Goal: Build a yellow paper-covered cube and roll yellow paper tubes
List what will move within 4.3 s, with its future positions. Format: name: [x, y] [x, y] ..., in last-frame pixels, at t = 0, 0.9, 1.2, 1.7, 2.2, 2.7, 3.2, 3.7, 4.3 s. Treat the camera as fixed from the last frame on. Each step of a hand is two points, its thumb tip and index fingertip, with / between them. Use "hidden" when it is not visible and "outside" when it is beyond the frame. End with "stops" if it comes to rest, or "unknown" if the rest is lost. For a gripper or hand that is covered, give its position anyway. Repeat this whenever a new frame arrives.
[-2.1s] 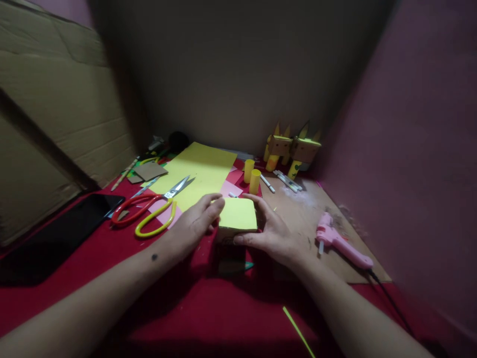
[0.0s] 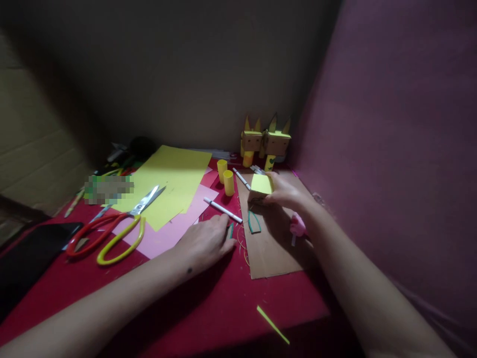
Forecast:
cardboard cube with yellow paper top: [260, 189] [229, 198] [223, 196] [248, 194] [244, 192] [224, 198] [220, 209] [250, 189] [258, 192]
left hand: [236, 238]/[227, 235] [237, 226]/[221, 191] [229, 210]/[222, 188] [221, 235]/[236, 211] [225, 220]/[214, 190] [226, 220]/[212, 186] [210, 231]/[222, 196] [215, 211]/[216, 196] [215, 216]/[216, 202]
right hand: [264, 200]/[258, 176] [227, 206]/[245, 173] [225, 216]/[242, 180] [261, 192]/[248, 183] [241, 213]/[254, 181] [236, 229]/[236, 205] [225, 233]/[246, 183] [252, 196]/[265, 176] [254, 199]/[269, 185]

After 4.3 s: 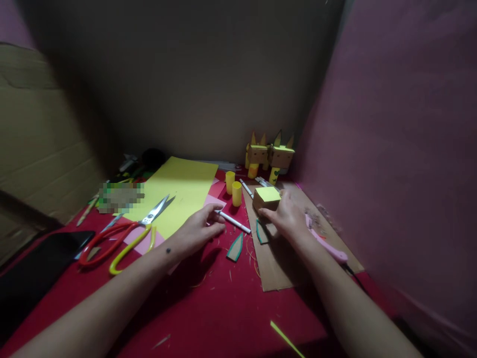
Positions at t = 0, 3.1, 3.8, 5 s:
yellow paper tube: [237, 194] [237, 194] [236, 194] [231, 211]
left hand: [227, 225]/[227, 212] [217, 227]/[213, 204] [216, 223]/[209, 215] [222, 216]/[231, 201]
right hand: [262, 209]/[276, 196] [183, 269]/[177, 267] [233, 198]/[231, 193] [246, 198]/[235, 213]

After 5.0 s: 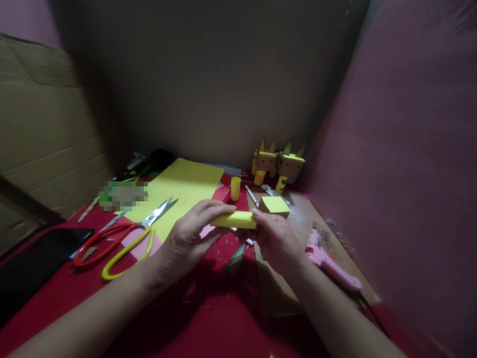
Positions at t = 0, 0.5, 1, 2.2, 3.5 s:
yellow paper tube: [235, 220] [234, 217] [234, 209] [234, 214] [234, 209]
left hand: [225, 226]/[236, 211] [223, 227]/[226, 198] [232, 218]/[230, 230] [220, 215]/[219, 202] [212, 201]/[210, 220]
right hand: [252, 209]/[239, 223] [249, 216]/[237, 217] [238, 220]/[230, 228] [241, 220]/[231, 220] [246, 215]/[244, 216]

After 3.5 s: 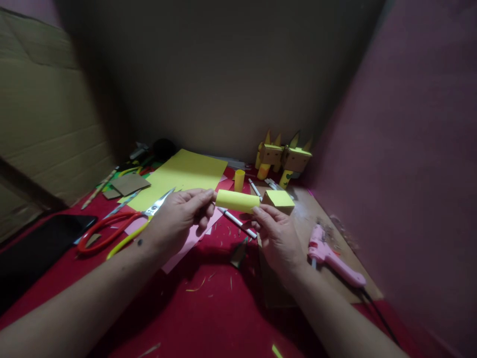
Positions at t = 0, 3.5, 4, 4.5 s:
yellow paper tube: [238, 202] [255, 214] [244, 207] [232, 216]
scissors with red and yellow handles: [143, 216] hidden hidden [159, 242]
right hand: [252, 207]/[249, 208] [264, 206]/[265, 197] [251, 222]/[259, 214] [244, 232]/[244, 243]

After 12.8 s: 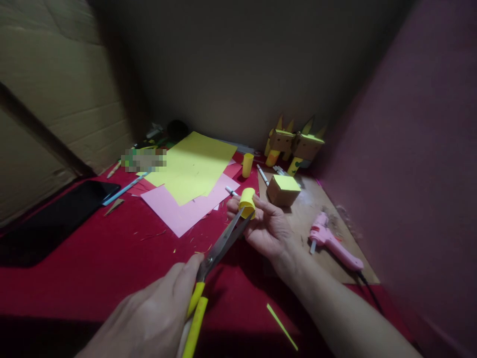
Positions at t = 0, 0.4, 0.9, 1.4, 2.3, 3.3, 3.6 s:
yellow paper tube: [247, 203] [246, 203] [244, 203] [245, 204] [250, 196] [245, 198] [239, 198]
scissors with red and yellow handles: [203, 274] [202, 274] [200, 273] [184, 243] [160, 193] stops
left hand: [200, 296]/[201, 268] [196, 300]/[204, 269] [201, 281]/[198, 257] unknown
right hand: [247, 199]/[238, 194] [245, 198]/[245, 197] [244, 195]/[245, 197] [246, 192]/[238, 195] [240, 198]/[256, 174] [234, 209]/[252, 174] [236, 214]/[250, 176]

